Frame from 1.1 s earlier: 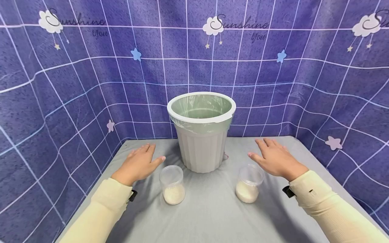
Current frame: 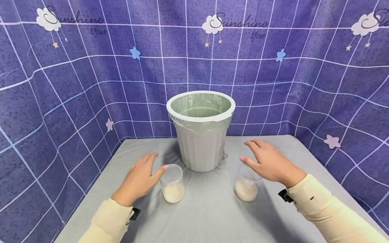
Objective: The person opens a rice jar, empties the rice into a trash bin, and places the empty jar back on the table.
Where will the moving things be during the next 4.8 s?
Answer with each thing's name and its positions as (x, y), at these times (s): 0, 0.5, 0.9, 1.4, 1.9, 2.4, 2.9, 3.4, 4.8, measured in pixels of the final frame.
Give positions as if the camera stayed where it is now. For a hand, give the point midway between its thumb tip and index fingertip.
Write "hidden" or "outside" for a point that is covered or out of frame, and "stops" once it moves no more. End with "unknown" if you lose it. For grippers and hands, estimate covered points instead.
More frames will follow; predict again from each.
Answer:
clear plastic rice jar: (173, 186) (173, 186) (173, 186) (173, 186) (173, 186) (173, 184) (172, 184) (172, 181) (180, 176)
clear round jar lid: (171, 173) (171, 173) (171, 173) (171, 173) (171, 173) (171, 172) (171, 172) (172, 170) (184, 164)
left hand: (157, 159) (160, 162) (161, 166) (163, 172) (164, 175) (167, 178) (170, 181) (170, 179) (178, 171)
right hand: (239, 150) (234, 153) (230, 155) (225, 157) (222, 159) (220, 161) (218, 163) stops

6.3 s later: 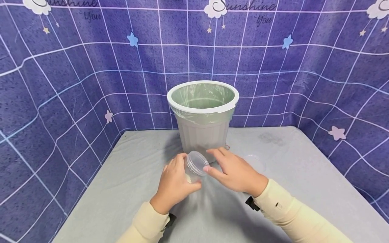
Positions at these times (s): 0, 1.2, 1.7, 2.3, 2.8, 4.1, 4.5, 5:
clear plastic rice jar: (193, 169) (196, 175) (197, 178) stops
clear round jar lid: (198, 163) (201, 166) (203, 167) stops
left hand: (189, 169) (193, 174) (196, 175) stops
right hand: (202, 160) (192, 160) (195, 165) (194, 168) stops

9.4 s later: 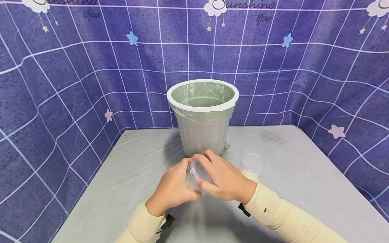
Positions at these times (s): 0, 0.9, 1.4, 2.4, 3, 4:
right hand: (191, 170) (190, 161) (191, 166) (192, 172) (190, 166) (190, 171)

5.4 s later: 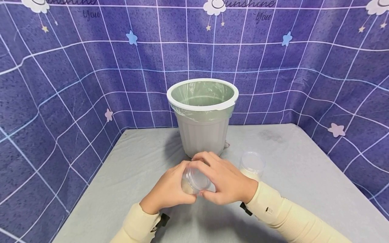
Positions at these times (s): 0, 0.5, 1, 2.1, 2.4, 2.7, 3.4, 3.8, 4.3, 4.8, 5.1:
clear plastic rice jar: (191, 180) (188, 177) (181, 166) (171, 159) stops
clear round jar lid: (199, 176) (197, 173) (203, 169) (201, 177) (201, 182) (200, 192) (201, 191) stops
left hand: (191, 181) (187, 178) (180, 166) (170, 156) stops
right hand: (190, 179) (191, 176) (191, 168) (190, 176) (190, 181) (190, 188) (191, 194) (192, 196) (192, 195) (194, 183) (197, 167)

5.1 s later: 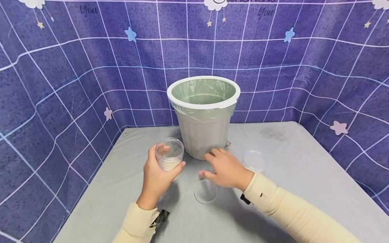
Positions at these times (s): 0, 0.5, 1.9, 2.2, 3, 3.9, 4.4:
clear plastic rice jar: (170, 157) (168, 154) (169, 152) (168, 151) (169, 149) (169, 137) (164, 127)
left hand: (170, 154) (168, 153) (169, 151) (168, 150) (169, 148) (168, 137) (163, 127)
right hand: (198, 166) (203, 144) (219, 104) (219, 100) (218, 91) (222, 93) (223, 91)

